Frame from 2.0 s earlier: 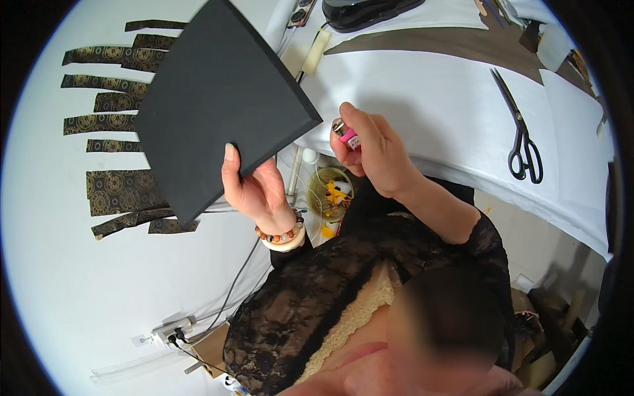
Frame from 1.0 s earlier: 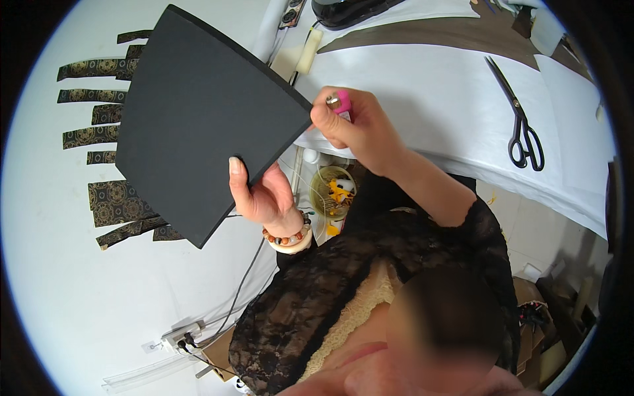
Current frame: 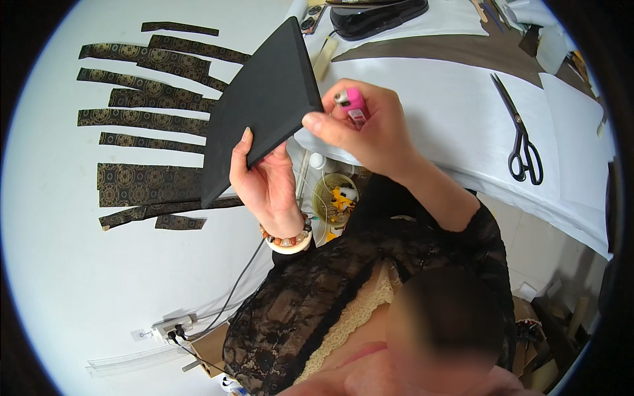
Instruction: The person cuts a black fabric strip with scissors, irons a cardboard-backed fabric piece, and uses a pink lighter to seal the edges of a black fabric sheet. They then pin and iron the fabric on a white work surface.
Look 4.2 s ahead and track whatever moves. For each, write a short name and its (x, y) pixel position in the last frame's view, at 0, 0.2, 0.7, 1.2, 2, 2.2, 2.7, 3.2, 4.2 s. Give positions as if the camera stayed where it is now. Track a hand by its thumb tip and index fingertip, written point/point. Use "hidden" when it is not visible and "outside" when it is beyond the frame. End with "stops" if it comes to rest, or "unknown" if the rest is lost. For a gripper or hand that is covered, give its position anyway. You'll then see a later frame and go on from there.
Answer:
black fabric-covered board: (263, 107) (258, 105) (194, 114) (194, 115) (262, 99) (272, 95) (283, 94) (254, 99) (264, 96)
pink lighter: (354, 105) (354, 116) (340, 142) (334, 148) (338, 91) (364, 86) (349, 99) (395, 57) (354, 13)
left hand: (241, 138)/(243, 115) (236, 141)/(237, 116) (226, 176)/(220, 142) (229, 180)/(220, 142) (238, 138)/(239, 113) (245, 134)/(252, 110) (253, 131)/(261, 109) (330, 119)/(312, 95) (260, 167)/(258, 125)
right hand: (309, 116)/(333, 125) (319, 115)/(339, 135) (336, 108)/(344, 162) (335, 121)/(336, 159) (330, 84)/(323, 123) (350, 74)/(331, 117) (306, 109)/(318, 130) (357, 41)/(367, 66) (355, 4)/(354, 20)

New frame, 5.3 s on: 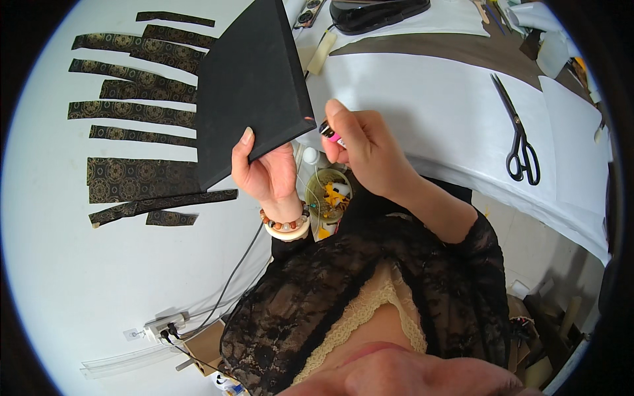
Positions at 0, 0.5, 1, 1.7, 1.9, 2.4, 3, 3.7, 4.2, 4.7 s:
black fabric-covered board: (253, 94) (259, 93) (260, 92) (270, 96) (263, 98) (199, 115) (179, 124) (189, 123) (203, 121) (234, 117)
pink lighter: (334, 136) (328, 125) (338, 125) (347, 176) (350, 178) (329, 148) (322, 154) (337, 128) (345, 127) (334, 115)
left hand: (241, 136)/(241, 102) (241, 138)/(248, 105) (232, 134)/(239, 105) (244, 137)/(255, 109) (244, 139)/(250, 109) (230, 165)/(216, 131) (233, 194)/(222, 144) (234, 188)/(221, 143) (223, 174)/(206, 135) (217, 157)/(221, 127)
right hand: (330, 103)/(342, 157) (293, 132)/(330, 156) (296, 147)/(311, 142) (302, 150)/(288, 138) (312, 149)/(306, 141) (327, 112)/(337, 171) (319, 122)/(332, 174) (299, 141)/(303, 152) (306, 143)/(298, 149) (300, 126)/(301, 145)

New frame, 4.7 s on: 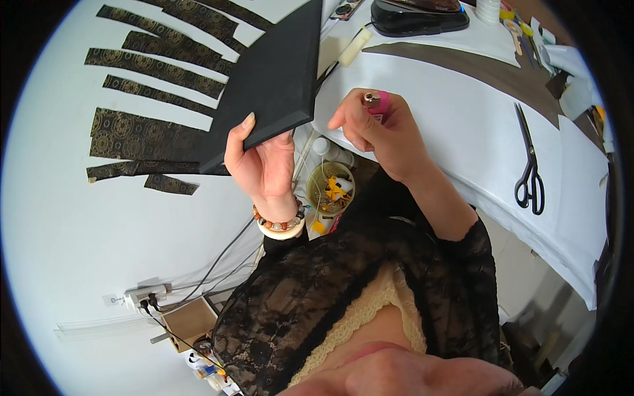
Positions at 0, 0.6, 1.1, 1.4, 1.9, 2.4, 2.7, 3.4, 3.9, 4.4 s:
black fabric-covered board: (267, 86) (289, 86) (280, 94) (270, 95) (264, 94) (272, 92) (284, 90) (266, 92) (283, 96) (269, 101)
pink lighter: (376, 104) (364, 109) (332, 126) (338, 123) (344, 115) (350, 106) (348, 103) (377, 94) (360, 110) (352, 113)
left hand: (242, 123)/(252, 93) (256, 117)/(276, 94) (252, 111)/(267, 91) (252, 115)/(260, 90) (249, 119)/(255, 91) (256, 115)/(266, 95) (258, 115)/(269, 94) (245, 110)/(253, 88) (255, 102)/(274, 91) (261, 112)/(261, 88)
right hand: (341, 107)/(337, 126) (322, 109)/(314, 99) (341, 80)/(343, 139) (350, 83)/(350, 140) (331, 99)/(345, 142) (324, 97)/(328, 124) (323, 100)/(331, 130) (341, 96)/(343, 98) (349, 84)/(346, 118) (359, 79)/(346, 132)

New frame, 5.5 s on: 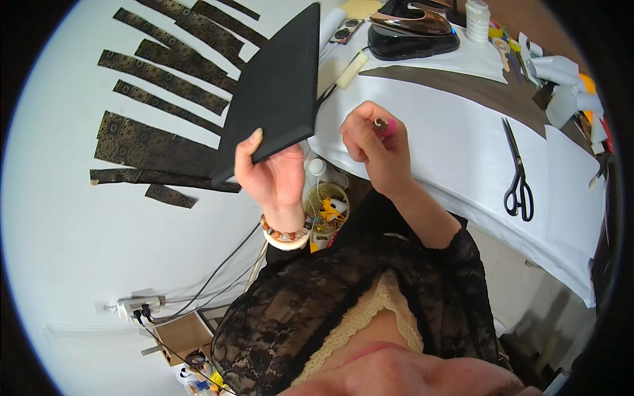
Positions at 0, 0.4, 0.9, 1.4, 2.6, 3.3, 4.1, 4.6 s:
black fabric-covered board: (275, 94) (306, 88) (308, 92) (267, 94) (301, 58) (306, 52) (317, 61) (315, 60)
pink lighter: (384, 128) (333, 133) (334, 130) (368, 137) (435, 130) stops
black and copper cordless iron: (411, 17) (411, 17) (411, 17) (411, 17) (414, 22) (455, 47) (493, 133) (479, 179)
left hand: (249, 140)/(258, 104) (257, 125)/(280, 102) (257, 127)/(288, 105) (275, 130)/(272, 100) (322, 112)/(312, 88) (310, 78)/(314, 63) (315, 91)/(327, 70) (310, 101)/(318, 78)
right hand: (352, 117)/(345, 134) (297, 138)/(296, 160) (298, 137)/(306, 159) (373, 99)/(333, 110) (414, 9)/outside (485, 16)/(488, 29) (531, 142)/(538, 100) (505, 206)/(527, 152)

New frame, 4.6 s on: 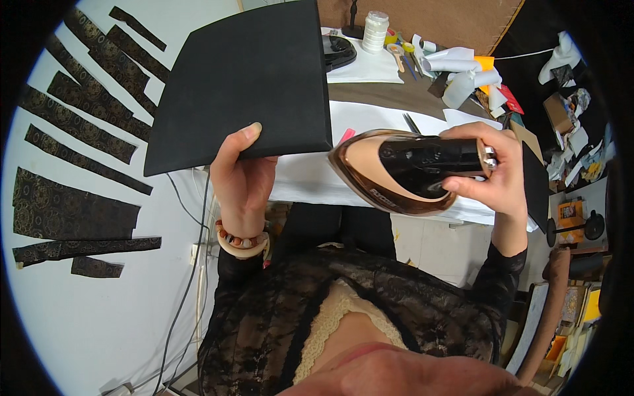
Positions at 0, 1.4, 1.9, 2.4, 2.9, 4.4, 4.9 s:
black fabric-covered board: (248, 87) (222, 101) (225, 92) (224, 91) (224, 91) (303, 102) (306, 100)
black and copper cordless iron: (411, 170) (392, 154) (374, 40) (305, 26) (320, 27) stops
left hand: (245, 131)/(250, 106) (245, 149)/(236, 120) (227, 128)/(221, 104) (239, 129)/(232, 109) (237, 126)/(229, 105) (275, 135)/(292, 117) (269, 130)/(283, 111)
right hand: (445, 184)/(451, 139) (428, 162)/(438, 123) (405, 40)/(407, 21) (310, 25)/(312, 16) (308, 21)/(296, 5) (324, 180)/(326, 142) (380, 149)/(351, 132)

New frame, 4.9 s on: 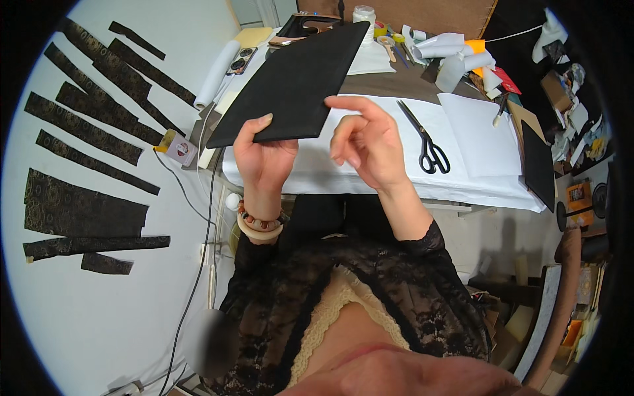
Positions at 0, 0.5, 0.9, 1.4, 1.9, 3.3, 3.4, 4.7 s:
black fabric-covered board: (292, 87) (293, 87) (252, 92) (242, 91) (194, 125) (166, 216) (166, 216) (176, 194)
pink lighter: (342, 131) (342, 131) (342, 131) (342, 131) (309, 121) (239, 189) (239, 189) (240, 198)
left hand: (261, 117)/(272, 99) (262, 115)/(276, 91) (264, 138)/(268, 108) (228, 111)/(229, 94) (212, 127)/(206, 114) (177, 216)/(171, 206) (178, 216)/(172, 206) (173, 215)/(169, 198)
right hand: (359, 119)/(332, 107) (301, 129)/(346, 65) (356, 56)/(346, 54) (343, 131)/(335, 120) (312, 118)/(311, 127) (226, 176)/(248, 205) (225, 178)/(247, 205) (230, 177)/(249, 211)

